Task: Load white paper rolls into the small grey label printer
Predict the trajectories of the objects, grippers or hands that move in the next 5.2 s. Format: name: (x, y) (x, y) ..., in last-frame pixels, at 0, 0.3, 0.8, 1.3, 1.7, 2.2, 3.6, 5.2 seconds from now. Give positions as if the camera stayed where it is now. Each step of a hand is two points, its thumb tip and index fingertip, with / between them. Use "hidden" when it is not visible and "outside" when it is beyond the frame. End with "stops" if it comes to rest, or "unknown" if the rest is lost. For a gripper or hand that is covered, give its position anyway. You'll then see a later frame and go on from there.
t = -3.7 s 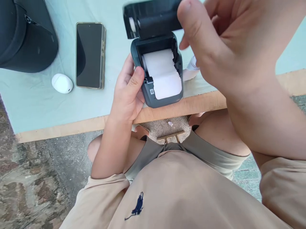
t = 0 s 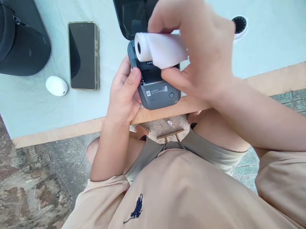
white paper roll with narrow core: (160, 50) (154, 66) (156, 81) (160, 82) (163, 90) (164, 99) (159, 102) hidden
left hand: (135, 69)/(146, 50) (138, 69)/(146, 51) (154, 104)/(144, 54) (157, 105)/(146, 57) (159, 106)/(148, 54) (154, 113)/(145, 61) (115, 59)/(145, 43) (130, 71)/(147, 65)
right hand: (153, 65)/(142, 29) (164, 62)/(155, 62) (164, 88)/(163, 73) unknown

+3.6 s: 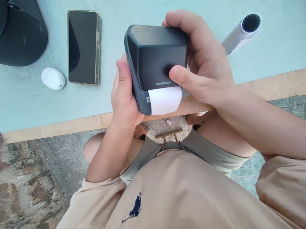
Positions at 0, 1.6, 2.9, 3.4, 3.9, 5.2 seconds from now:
small grey label printer: (157, 70) (160, 74) (158, 73) (159, 74) (159, 74) (162, 75)
white paper roll with narrow core: (164, 101) hidden (195, 69) stops
white paper roll with wide black core: (242, 34) (242, 34) (242, 34) hidden hidden (163, 66)
left hand: (121, 51)/(154, 36) (136, 65)/(154, 60) (137, 60)/(155, 56) (140, 60)/(155, 56) (138, 67)/(153, 54) (142, 77)/(153, 58)

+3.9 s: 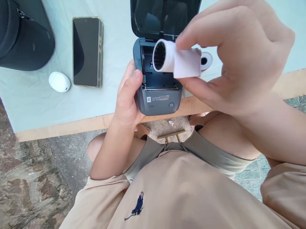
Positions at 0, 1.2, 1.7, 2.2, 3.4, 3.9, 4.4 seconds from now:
white paper roll with wide black core: hidden (158, 71) (161, 82) (163, 85) (165, 104) (162, 105) (167, 81)
left hand: (137, 70)/(152, 57) (141, 79)/(152, 61) (155, 96)/(151, 60) (161, 109)/(144, 49) (132, 71)/(145, 39) (126, 60)/(141, 41) (137, 68)/(152, 41)

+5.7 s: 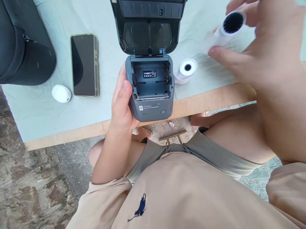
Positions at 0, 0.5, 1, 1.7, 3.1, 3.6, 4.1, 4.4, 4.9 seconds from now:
white paper roll with narrow core: (186, 71) (185, 72) (174, 72) (155, 73) (148, 93) (155, 94) (161, 97) (162, 108) (160, 113)
white paper roll with wide black core: (226, 32) (220, 36) stops
left hand: (125, 74)/(142, 57) (126, 73)/(142, 57) (124, 79)/(137, 56) (130, 85)/(137, 67) (122, 95)/(135, 71) (147, 104)/(133, 63) (154, 118)/(132, 58) (150, 121)/(135, 63) (134, 105)/(136, 66)
right hand: (207, 56)/(217, 11) (179, 86)/(172, 65) unknown

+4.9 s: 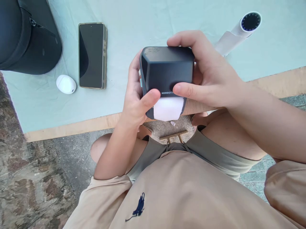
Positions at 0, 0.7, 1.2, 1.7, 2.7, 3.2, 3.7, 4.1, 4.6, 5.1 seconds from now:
white paper roll with narrow core: (168, 108) (166, 105) (166, 102) (166, 85) (250, 59) hidden hidden hidden hidden (267, 20)
left hand: (145, 96)/(149, 57) (134, 73)/(152, 56) (131, 63)/(154, 52) (150, 73)/(160, 57) (152, 74)/(159, 55) (151, 74)/(161, 56) (151, 74)/(162, 56) (152, 75)/(162, 59) (152, 73)/(162, 56) (153, 77)/(159, 60)
right hand: (171, 91)/(165, 49) (177, 78)/(164, 50) (177, 89)/(173, 44) (177, 74)/(174, 67) (216, 79)/(224, 66) unknown

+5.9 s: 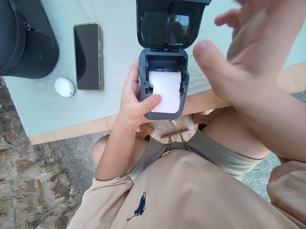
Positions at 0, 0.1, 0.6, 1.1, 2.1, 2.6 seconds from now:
white paper roll with wide black core: (165, 89) (165, 90) (167, 104) (162, 112) (164, 106) (167, 84)
left hand: (161, 100)/(152, 60) (160, 102)/(151, 60) (160, 114)/(150, 60) (154, 90)/(149, 55) (141, 74)/(151, 59) (149, 80)/(154, 58)

